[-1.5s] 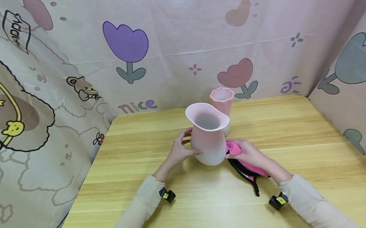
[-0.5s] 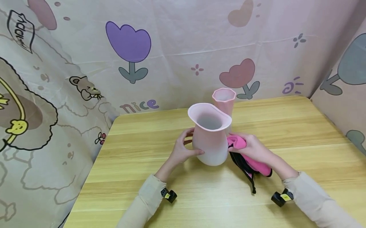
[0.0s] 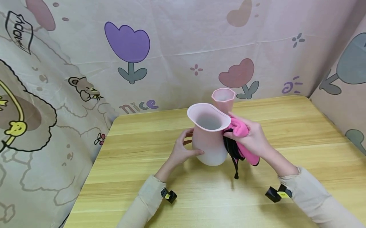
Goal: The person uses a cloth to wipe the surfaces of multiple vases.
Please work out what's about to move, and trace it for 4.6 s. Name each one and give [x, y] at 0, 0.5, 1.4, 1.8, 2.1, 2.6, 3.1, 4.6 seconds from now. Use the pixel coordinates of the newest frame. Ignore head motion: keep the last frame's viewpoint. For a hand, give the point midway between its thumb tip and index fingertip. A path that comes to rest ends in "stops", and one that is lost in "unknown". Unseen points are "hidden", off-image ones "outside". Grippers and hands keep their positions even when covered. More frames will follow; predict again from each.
pink cloth with black trim: [239, 141] [243, 132] [238, 144] [240, 153] [243, 158] [247, 166] [247, 172] [239, 137]
right hand: [225, 125] [236, 116] [222, 131] [224, 137] [225, 141] [222, 151] [222, 161] [229, 122]

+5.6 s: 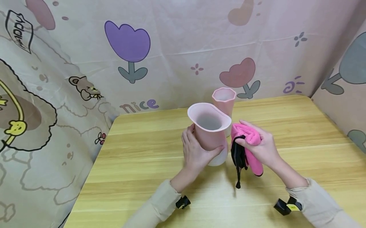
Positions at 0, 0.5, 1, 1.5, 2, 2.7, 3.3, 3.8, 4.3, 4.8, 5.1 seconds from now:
pink cloth with black trim: [245, 146] [246, 149] [243, 154] [238, 128] [233, 139] [238, 156] [244, 168] [245, 171] [241, 161] [234, 143] [236, 137]
left hand: [206, 136] [200, 136] [199, 136] [194, 141] stops
right hand: [237, 132] [237, 134] [232, 139] [229, 119] [220, 126] [223, 142] [218, 156] [218, 160] [223, 146] [222, 129] [226, 122]

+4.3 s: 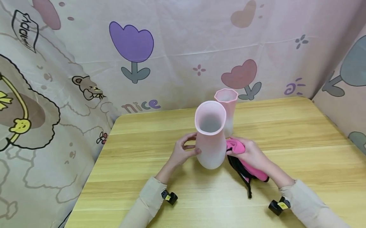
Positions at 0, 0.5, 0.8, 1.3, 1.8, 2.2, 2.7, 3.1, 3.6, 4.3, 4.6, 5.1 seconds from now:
pink cloth with black trim: [243, 161] [236, 143] [238, 137] [235, 134] [232, 144] [236, 156] [241, 165] [244, 174] [245, 174] [241, 160] [237, 150] [237, 142]
right hand: [225, 146] [225, 129] [229, 122] [226, 123] [222, 131] [223, 141] [223, 149] [220, 160] [220, 164] [225, 143] [224, 136] [225, 124]

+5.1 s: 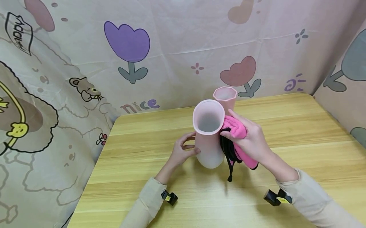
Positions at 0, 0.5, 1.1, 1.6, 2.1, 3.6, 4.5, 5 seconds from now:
pink cloth with black trim: [236, 142] [240, 136] [245, 142] [245, 144] [247, 146] [241, 147] [249, 172] [248, 164]
left hand: [196, 141] [195, 140] [206, 144] [203, 143] [199, 141] [194, 145] stops
right hand: [224, 124] [231, 124] [236, 129] [237, 131] [238, 133] [226, 133] [224, 161] [228, 145]

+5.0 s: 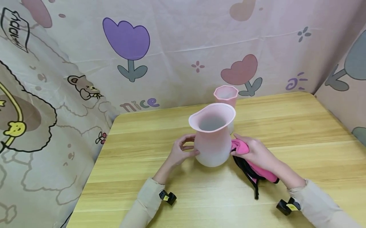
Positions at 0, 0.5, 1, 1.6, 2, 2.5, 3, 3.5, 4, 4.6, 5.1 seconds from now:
pink cloth with black trim: [249, 164] [244, 150] [243, 138] [245, 134] [241, 139] [244, 152] [248, 163] [250, 170] [249, 166] [244, 144] [244, 137]
right hand: [229, 145] [229, 132] [231, 122] [236, 120] [228, 124] [228, 136] [228, 147] [226, 160] [227, 151] [227, 130] [232, 122]

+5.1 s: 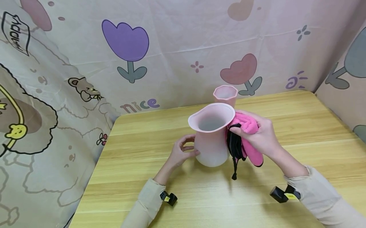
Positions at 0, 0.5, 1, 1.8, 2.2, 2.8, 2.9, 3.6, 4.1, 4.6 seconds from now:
pink cloth with black trim: [243, 137] [251, 137] [251, 142] [253, 145] [251, 147] [249, 152] [248, 152] [241, 140] [241, 148] [246, 161]
left hand: [195, 145] [195, 144] [205, 141] [208, 139] [206, 140] [201, 140] [201, 140] [195, 147] stops
right hand: [232, 121] [242, 122] [241, 128] [242, 130] [240, 132] [237, 138] [237, 137] [228, 126] [223, 136] [225, 147]

